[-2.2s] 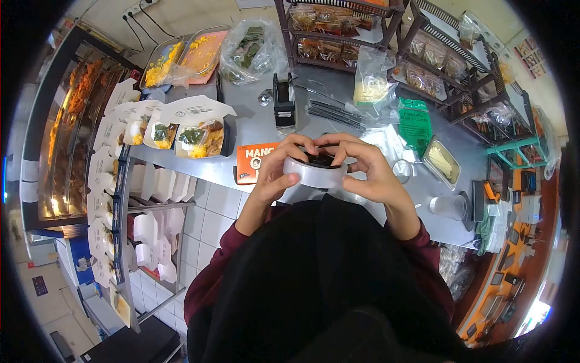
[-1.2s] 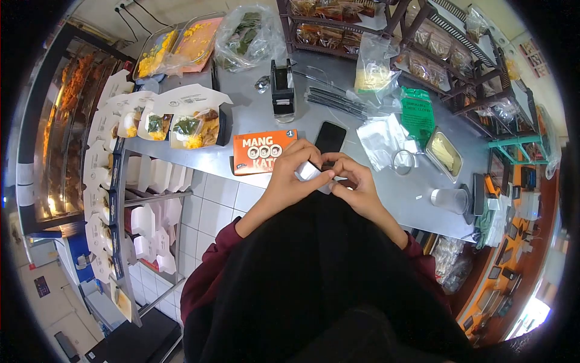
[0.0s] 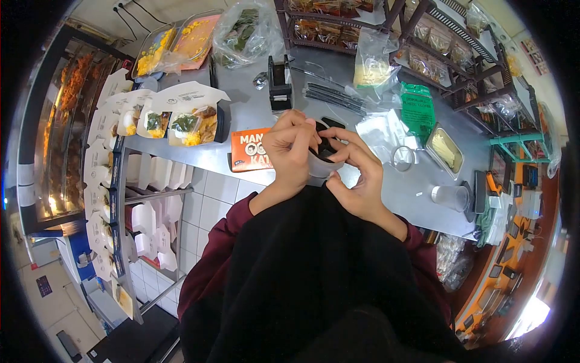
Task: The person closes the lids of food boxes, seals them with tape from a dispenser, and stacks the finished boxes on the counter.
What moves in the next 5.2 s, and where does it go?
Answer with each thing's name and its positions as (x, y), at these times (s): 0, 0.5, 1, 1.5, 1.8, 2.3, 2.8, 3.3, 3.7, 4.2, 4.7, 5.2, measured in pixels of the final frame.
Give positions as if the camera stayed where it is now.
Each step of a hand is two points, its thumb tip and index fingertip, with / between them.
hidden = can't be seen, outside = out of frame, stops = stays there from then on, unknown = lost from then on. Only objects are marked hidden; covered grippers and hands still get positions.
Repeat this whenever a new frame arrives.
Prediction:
clear tape roll with black core: (322, 156) (323, 159) (323, 161) (321, 162) (316, 134) (313, 133) (313, 122) (280, 110) (257, 93) (271, 55) (275, 61) (275, 63)
small white tape tab: hidden hidden hidden hidden hidden hidden hidden hidden hidden (275, 36) (280, 43) (279, 47)
left hand: (310, 121)/(314, 146) (312, 126)/(316, 149) (309, 127)/(315, 149) (309, 131)/(314, 153) (297, 123)/(303, 136) (347, 164)/(324, 154) (330, 143)/(311, 133) (296, 131)/(280, 117) (265, 118)/(256, 73) (278, 72)/(271, 37) (280, 78)/(275, 46) (281, 71)/(277, 48)
right hand: (332, 172)/(338, 161) (335, 176)/(335, 165) (338, 180)/(340, 168) (334, 177)/(335, 167) (346, 157)/(357, 142) (350, 145)/(351, 146) (339, 134)/(346, 127) (306, 102)/(305, 103) (280, 81)/(271, 76) (285, 31)/(279, 25) (286, 38)/(284, 34) (283, 39)/(283, 36)

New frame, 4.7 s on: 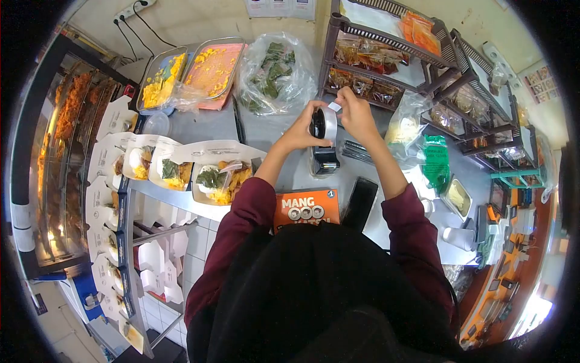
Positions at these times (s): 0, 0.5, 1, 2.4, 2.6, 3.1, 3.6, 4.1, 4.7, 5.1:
black tape dispenser: (324, 154) (324, 154) (322, 151) (325, 141) stops
small white tape tab: (334, 106) (330, 109) (333, 115) (339, 178) (339, 173) (338, 171) (337, 169) (338, 172) (346, 171) (346, 171)
left hand: (330, 144)/(325, 106) (331, 137)/(324, 107) (331, 148)/(321, 106) (316, 158)/(305, 154) (318, 160)/(319, 169) (336, 171)/(337, 184) (337, 176)/(338, 177) (337, 178)/(329, 179) (329, 172)/(323, 153) (329, 167)/(323, 153)
right hand: (341, 102)/(340, 97) (336, 100)/(336, 97) (340, 106)/(339, 104) (343, 191)/(344, 185) (344, 185)/(344, 180) (343, 182)/(342, 176) (343, 170)/(342, 169) (340, 166)/(340, 171) (351, 159)/(354, 153) (332, 142)/(330, 149)

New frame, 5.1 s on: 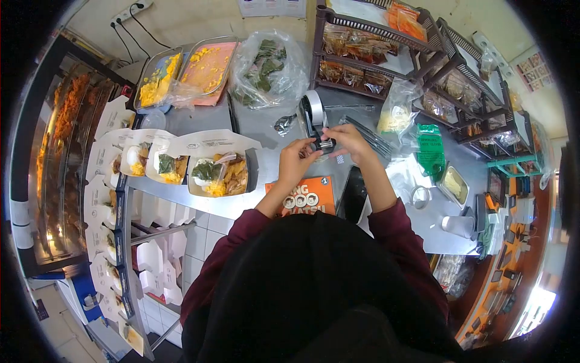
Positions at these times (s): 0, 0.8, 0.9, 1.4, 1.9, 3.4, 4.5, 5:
orange Mang Katsu food box: (219, 173) (219, 173) (219, 173) (219, 173) (219, 173) (219, 173) (302, 197) (297, 189)
left hand: (321, 153)/(315, 140) (321, 156)/(315, 142) (319, 158)/(310, 138) (306, 224)/(298, 191) (303, 223)/(294, 192) (247, 196)/(225, 190) (257, 177)/(266, 161) (265, 216)/(265, 199)
right hand: (323, 129)/(322, 137) (330, 155)/(330, 157) (346, 160)/(347, 161) (318, 222)/(316, 218) (316, 222)/(305, 215) (349, 157)/(361, 142) (331, 149)/(309, 150) (337, 192)/(334, 169)

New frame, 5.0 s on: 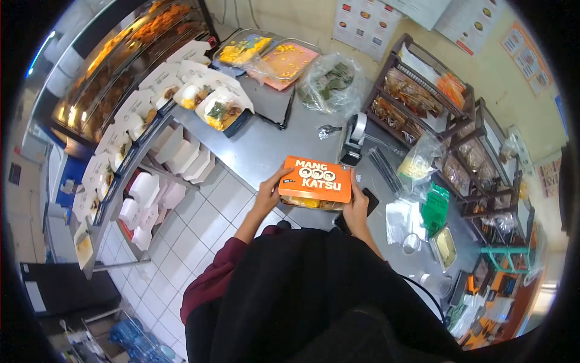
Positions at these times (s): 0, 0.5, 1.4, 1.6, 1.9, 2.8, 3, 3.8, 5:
left hand: (281, 184)/(290, 169) (285, 210)/(296, 173) (298, 200)/(310, 177) (299, 208)/(311, 180) (304, 207)/(312, 177) (338, 153)/(349, 148) (339, 155)/(349, 148) (306, 207)/(313, 166) (201, 106)/(194, 95)
right hand: (348, 191)/(354, 170) (334, 214)/(340, 179) (324, 205)/(312, 186) (323, 206)/(312, 191) (361, 148)/(358, 149) (361, 144)/(355, 144) (359, 157)/(355, 155) (315, 204)/(320, 193) (232, 130)/(239, 137)

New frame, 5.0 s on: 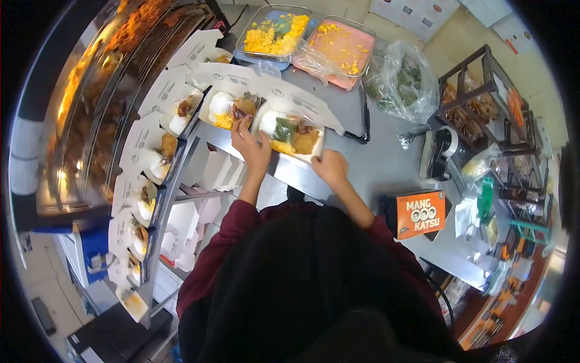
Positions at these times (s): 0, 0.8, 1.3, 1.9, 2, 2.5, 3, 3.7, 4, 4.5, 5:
orange Mang Katsu food box: (290, 136) (325, 168) (325, 170) (329, 166) (327, 164) (324, 168) (328, 164) (343, 155) (343, 155) (351, 159) (337, 160)
left hand: (261, 131)/(247, 118) (314, 127)/(318, 116) (311, 122)/(326, 121) (302, 157)/(309, 147) (304, 152)/(313, 141) (305, 186)/(322, 148) (309, 180)/(329, 154) (441, 181)/(443, 167) (444, 180)/(446, 166) (373, 179)/(378, 143) (330, 181)/(334, 147)
right hand: (313, 157)/(323, 164) (366, 143)/(374, 131) (364, 144)/(356, 136) (350, 182)/(368, 163) (353, 175)/(371, 154) (325, 191)/(329, 158) (332, 185)/(327, 161) (450, 168)/(445, 168) (448, 183)/(447, 180) (464, 206)/(462, 198) (338, 176)/(350, 163)

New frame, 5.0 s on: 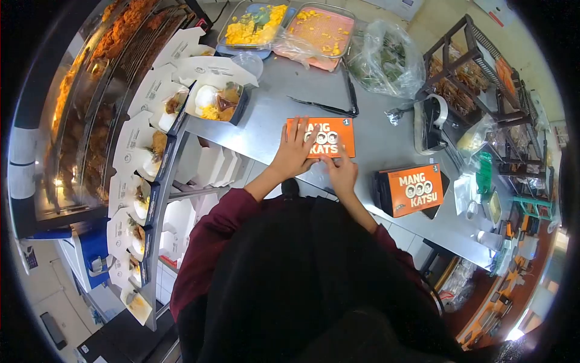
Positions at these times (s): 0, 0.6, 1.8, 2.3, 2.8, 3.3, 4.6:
orange Mang Katsu food box: (322, 138) (311, 134) (427, 186) stops
orange Mang Katsu food box: hidden (206, 103) (289, 138) (284, 138) (288, 138) (288, 141) (280, 143)
left hand: (318, 161)/(317, 125) (235, 119)/(226, 113) (276, 91)/(282, 85) (281, 93)/(288, 91) (259, 131)/(272, 117) (267, 157)/(276, 125) (276, 165)/(283, 124)
right hand: (324, 155)/(336, 140) (308, 158)/(287, 115) (334, 116)/(339, 119) (332, 108)/(331, 97) (334, 156)/(341, 137) (314, 164)/(329, 135) (290, 159)/(293, 132)

